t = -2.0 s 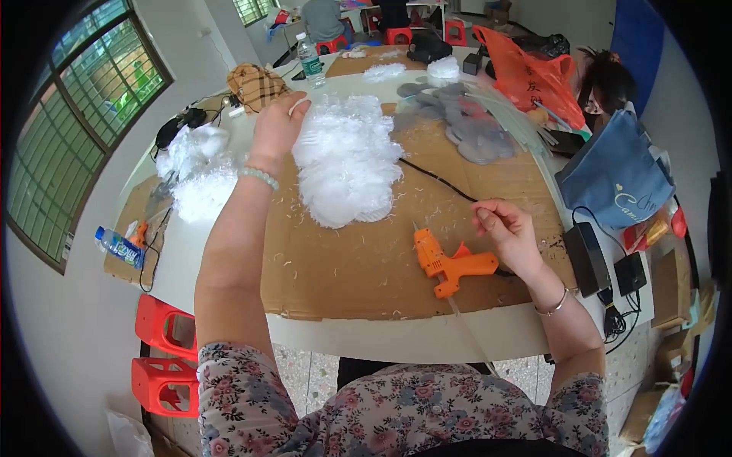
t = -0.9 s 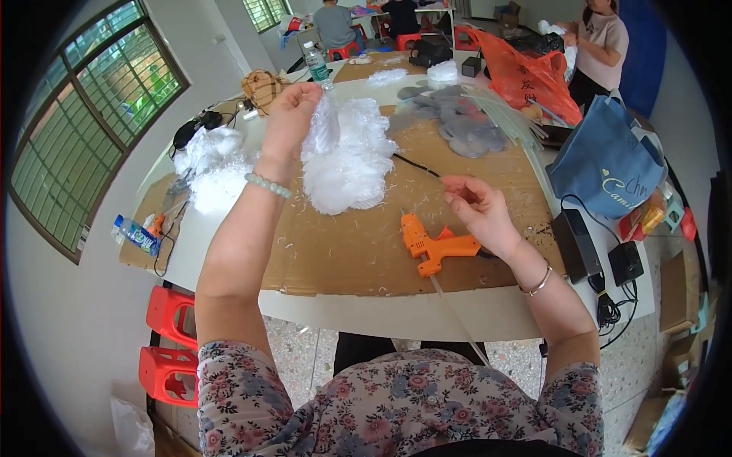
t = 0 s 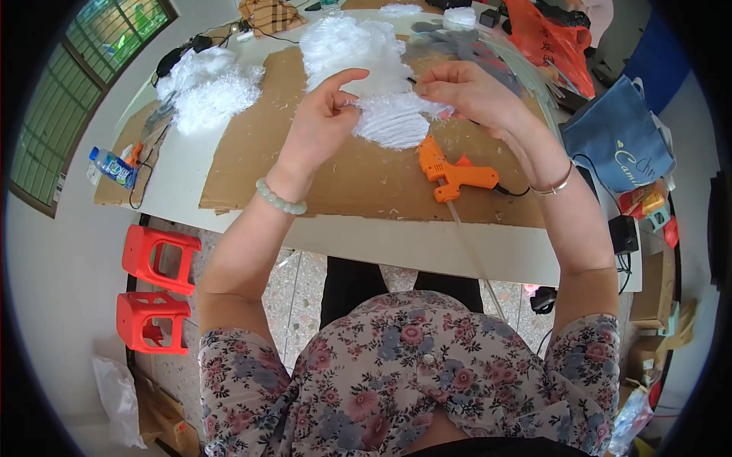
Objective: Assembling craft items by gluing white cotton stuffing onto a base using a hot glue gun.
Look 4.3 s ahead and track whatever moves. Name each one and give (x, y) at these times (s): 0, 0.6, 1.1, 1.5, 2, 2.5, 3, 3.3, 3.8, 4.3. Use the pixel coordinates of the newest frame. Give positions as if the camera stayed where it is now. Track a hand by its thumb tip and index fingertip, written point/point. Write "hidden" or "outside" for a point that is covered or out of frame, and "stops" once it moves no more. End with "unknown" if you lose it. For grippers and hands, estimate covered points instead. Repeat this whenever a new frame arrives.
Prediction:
white furry fabric piece: (396, 119) (371, 164) (351, 181) (344, 185) (349, 176) (361, 168) (361, 179) (361, 178) (361, 176) (347, 176)
left hand: (354, 110)/(366, 77) (351, 167)/(349, 131) (319, 163)/(317, 150) (327, 166)/(334, 151) (356, 199)/(358, 184) (353, 192)/(355, 177) (347, 194)/(359, 177) (345, 193)/(359, 176) (344, 195)/(359, 178) (297, 148)/(303, 136)
right hand: (416, 90)/(413, 93) (376, 136)/(383, 139) (400, 156)/(387, 141) (381, 202)/(374, 198) (383, 189)/(374, 186) (411, 145)/(407, 145) (416, 175)/(414, 176) (399, 169)/(391, 171) (396, 157)/(386, 155) (383, 163)/(375, 163)

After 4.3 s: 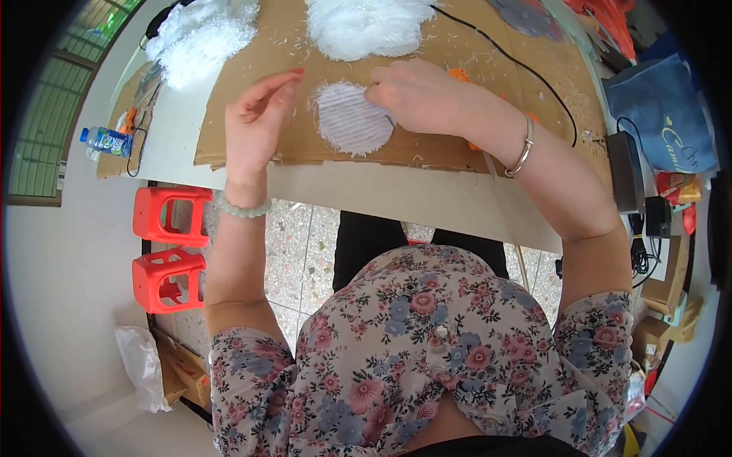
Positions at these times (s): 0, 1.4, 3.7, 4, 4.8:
translucent mesh piece: hidden hidden (252, 90) (264, 89) (313, 116)
left hand: (292, 89)/(298, 75) (312, 134)/(306, 108) (255, 114)/(251, 104) (264, 109)/(260, 99) (275, 120)/(283, 109)
right hand: (399, 101)/(389, 101) outside/(553, 2) (543, 16)/(538, 2) outside (379, 69)/(349, 53)

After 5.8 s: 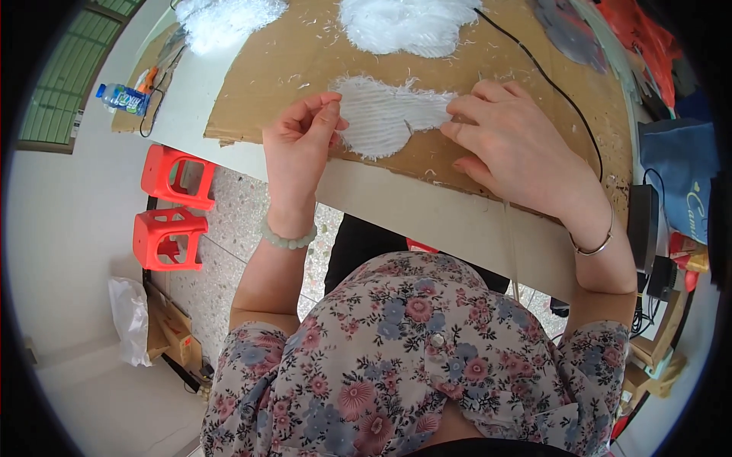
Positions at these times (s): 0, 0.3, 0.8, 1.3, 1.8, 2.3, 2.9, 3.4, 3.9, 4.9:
left hand: (330, 101)/(337, 98) (348, 100)/(354, 96) (343, 103)/(348, 99) (351, 100)/(356, 95) (355, 108)/(353, 102) (384, 145)/(377, 121) (387, 158)/(380, 136) stops
right hand: (474, 158)/(460, 132) (488, 136)/(481, 121) (483, 120)/(495, 125) (475, 122)/(456, 107) (466, 127)/(444, 114) (463, 125)/(443, 113) (471, 130)/(445, 116) (457, 138)/(428, 128) (489, 116)/(460, 104) (462, 99)/(433, 94)

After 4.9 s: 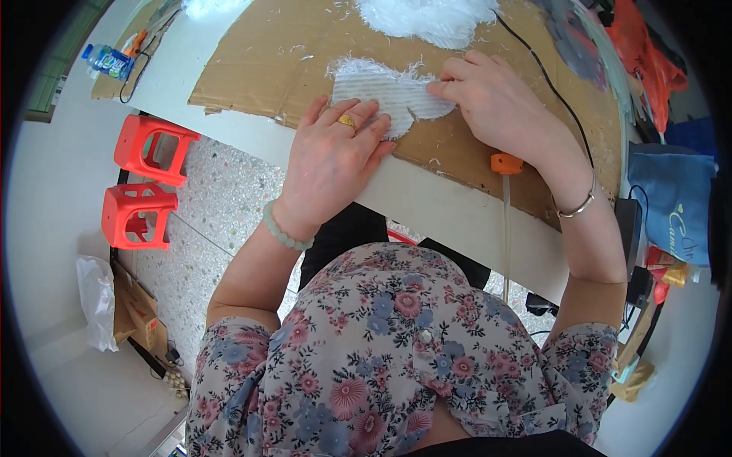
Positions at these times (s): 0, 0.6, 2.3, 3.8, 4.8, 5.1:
orange hot glue gun: (507, 160) (507, 160) (507, 129) (417, 62) (423, 64) (399, 65)
right hand: (472, 95)/(443, 85) (476, 79)/(453, 73) (542, 158)/(525, 121) (448, 80)/(450, 92) (456, 78)/(472, 97) (433, 79)/(459, 96)

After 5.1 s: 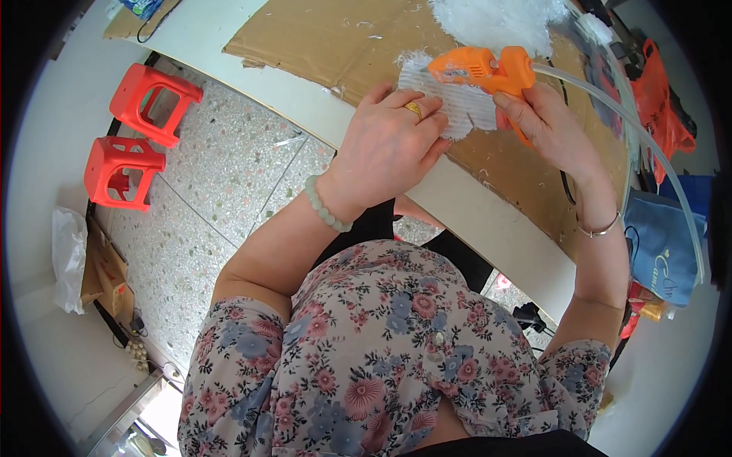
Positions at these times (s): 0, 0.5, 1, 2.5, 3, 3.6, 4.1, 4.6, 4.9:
orange hot glue gun: (492, 77) (538, 94) (566, 115) (547, 109) (527, 99) (533, 100) (508, 84) (525, 77) (566, 102)
right hand: (499, 95)/(510, 116) (545, 116)/(543, 129) (572, 137)/(563, 129) (553, 131)/(548, 136) (535, 121)/(539, 133) (542, 124)/(537, 128) (514, 103)/(520, 116) (533, 103)/(530, 121) (578, 121)/(545, 104)

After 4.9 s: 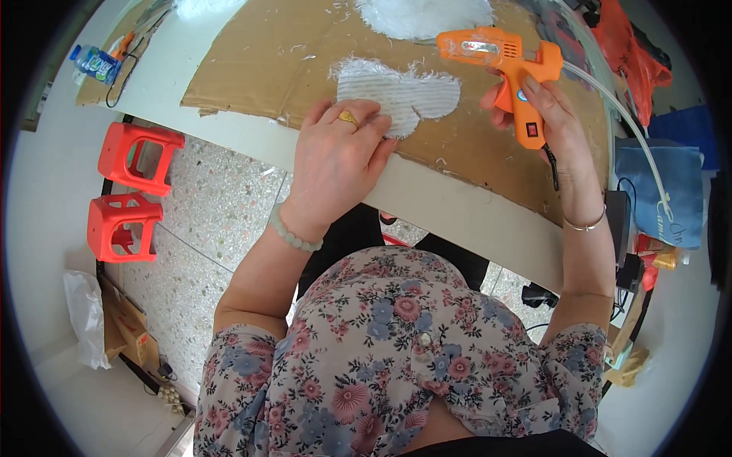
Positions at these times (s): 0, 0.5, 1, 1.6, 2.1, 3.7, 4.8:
white furry fabric piece: (395, 95) (390, 95) (414, 96) (418, 98) (415, 95) (384, 102) (379, 106)
orange hot glue gun: (508, 64) (494, 55) (492, 66) (488, 69) (486, 69) (481, 69) (480, 68)
left hand: (388, 143)/(386, 126) (380, 140)/(383, 116) (410, 92)/(402, 64) (416, 109)/(410, 85) (420, 105)/(421, 80) (348, 68)/(383, 52) (337, 72)/(364, 66)
right hand: (523, 80)/(489, 73) (512, 63)/(474, 47) (506, 69)/(473, 57) (499, 70)/(470, 61) (498, 71)/(469, 62) (492, 71)/(463, 65) (490, 72)/(461, 67)

